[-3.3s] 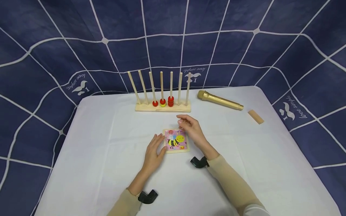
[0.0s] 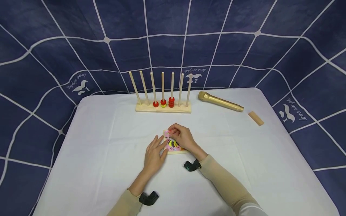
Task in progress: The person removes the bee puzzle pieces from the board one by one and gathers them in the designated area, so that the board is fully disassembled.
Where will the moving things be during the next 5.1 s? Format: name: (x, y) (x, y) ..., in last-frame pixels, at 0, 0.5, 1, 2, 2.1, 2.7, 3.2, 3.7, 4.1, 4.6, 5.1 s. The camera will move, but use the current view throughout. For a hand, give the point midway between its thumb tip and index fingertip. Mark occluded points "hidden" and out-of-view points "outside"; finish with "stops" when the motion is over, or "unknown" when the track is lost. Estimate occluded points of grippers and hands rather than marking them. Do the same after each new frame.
pink corner puzzle piece with red flower: (168, 133) (181, 123) (202, 123) (202, 129) stops
right hand: (167, 134) (181, 121) (203, 123) (203, 127) (203, 127) (203, 128) (193, 125) (175, 130) (173, 133) stops

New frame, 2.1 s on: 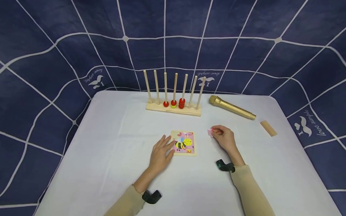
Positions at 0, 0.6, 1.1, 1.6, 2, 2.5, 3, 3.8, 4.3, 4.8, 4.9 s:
right hand: (212, 131) (212, 132) (202, 128) (184, 131) (181, 134) (182, 136) (182, 136) (182, 137) (182, 136) (184, 133) (186, 131)

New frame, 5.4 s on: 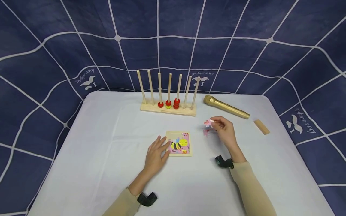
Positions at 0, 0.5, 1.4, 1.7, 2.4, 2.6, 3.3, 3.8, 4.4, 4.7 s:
pink edge puzzle piece with wing tip: (209, 123) (219, 128) (214, 131) stops
right hand: (210, 122) (222, 127) (217, 130) (217, 130) (217, 129) (218, 126) (189, 131) (185, 135) stops

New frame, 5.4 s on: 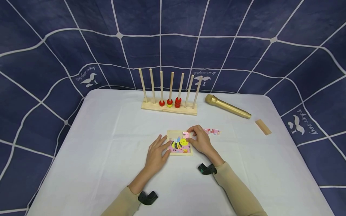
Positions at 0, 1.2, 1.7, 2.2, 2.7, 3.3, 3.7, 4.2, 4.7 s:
pink corner puzzle piece with yellow tab: (187, 134) (192, 131) (225, 128) (227, 130) (225, 131) stops
right hand: (185, 137) (193, 131) (225, 127) (228, 129) (225, 130) (225, 131) (225, 131) (227, 127) (196, 129)

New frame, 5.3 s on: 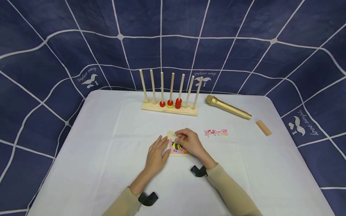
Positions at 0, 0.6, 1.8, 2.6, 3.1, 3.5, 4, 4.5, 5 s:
pink edge puzzle piece with bee tail: (172, 143) (172, 143) (173, 143) (192, 139) (211, 138) (209, 140) stops
right hand: (173, 138) (172, 143) (172, 143) (193, 138) (212, 137) (211, 139) (211, 140) (211, 140) (212, 136)

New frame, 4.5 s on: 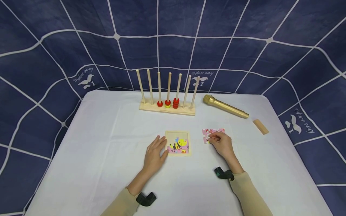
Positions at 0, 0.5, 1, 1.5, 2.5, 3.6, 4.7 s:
puzzle piece with blue wing and bee stripes: (177, 143) (177, 143) (177, 143) (177, 143) (178, 142) (179, 139) (219, 137)
right hand: (209, 140) (210, 135) (188, 135) (177, 139) (175, 143) (176, 138) (220, 137)

